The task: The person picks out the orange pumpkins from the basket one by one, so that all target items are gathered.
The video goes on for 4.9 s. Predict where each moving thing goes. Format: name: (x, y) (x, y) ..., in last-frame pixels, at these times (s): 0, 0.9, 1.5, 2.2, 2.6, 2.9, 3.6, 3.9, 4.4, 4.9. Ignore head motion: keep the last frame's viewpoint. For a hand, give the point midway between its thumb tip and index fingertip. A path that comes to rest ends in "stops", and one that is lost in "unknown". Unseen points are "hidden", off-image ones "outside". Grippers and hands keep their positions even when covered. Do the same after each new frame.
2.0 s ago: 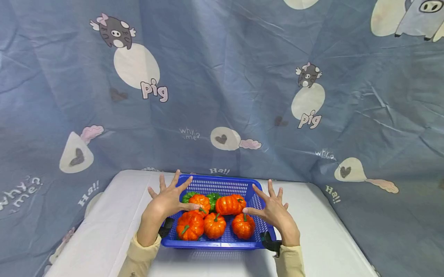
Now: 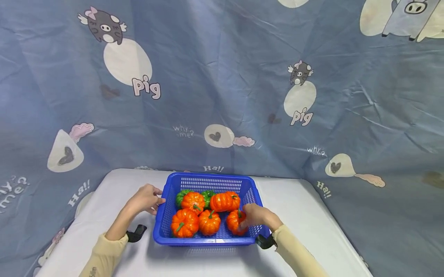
orange pumpkin: (237, 222) (236, 223) (237, 223) (258, 195) (276, 194) (276, 198) stops
right hand: (237, 225) (233, 222) (234, 221) (257, 194) (273, 194) (274, 198) (275, 200) (277, 193) (253, 191) (231, 197)

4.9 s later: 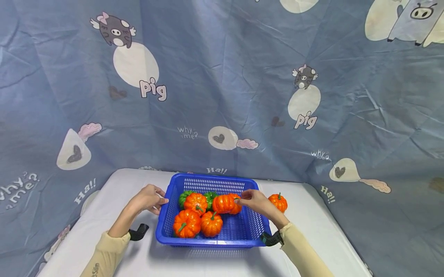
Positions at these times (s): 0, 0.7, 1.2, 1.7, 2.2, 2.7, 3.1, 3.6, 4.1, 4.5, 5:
orange pumpkin: (223, 204) (222, 205) (226, 209) (231, 211) (261, 197) (295, 199) (299, 208) stops
right hand: (234, 199) (223, 204) (223, 206) (229, 207) (259, 198) (292, 199) (298, 208) (297, 209) (283, 193) (255, 191) (219, 203)

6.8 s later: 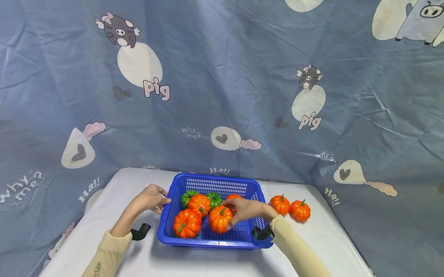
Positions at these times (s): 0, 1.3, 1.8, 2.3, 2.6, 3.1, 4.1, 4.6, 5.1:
orange pumpkin: (221, 219) (323, 219) (317, 222) stops
right hand: (219, 217) (319, 220) (315, 223) unknown

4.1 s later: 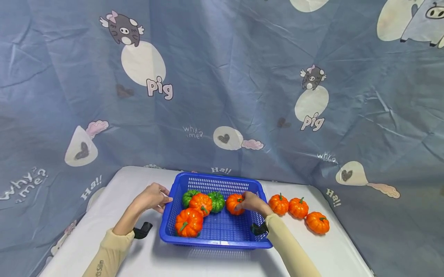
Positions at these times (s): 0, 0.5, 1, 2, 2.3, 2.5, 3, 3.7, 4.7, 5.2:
orange pumpkin: (236, 205) (236, 203) (238, 203) (294, 214) (292, 223) stops
right hand: (233, 206) (231, 204) (234, 201) (290, 212) (290, 219) (289, 219) (290, 219) (269, 202) (188, 216) (185, 221)

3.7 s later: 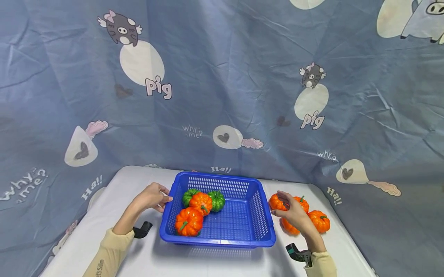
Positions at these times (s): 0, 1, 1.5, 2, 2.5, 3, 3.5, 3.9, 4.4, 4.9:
orange pumpkin: (189, 222) (189, 222) (188, 222) (210, 216) (270, 213) (315, 229) (313, 235) stops
right hand: (269, 201) (188, 215) (184, 220) (207, 213) (267, 211) (313, 227) (312, 233) (314, 231) (295, 211) (243, 199)

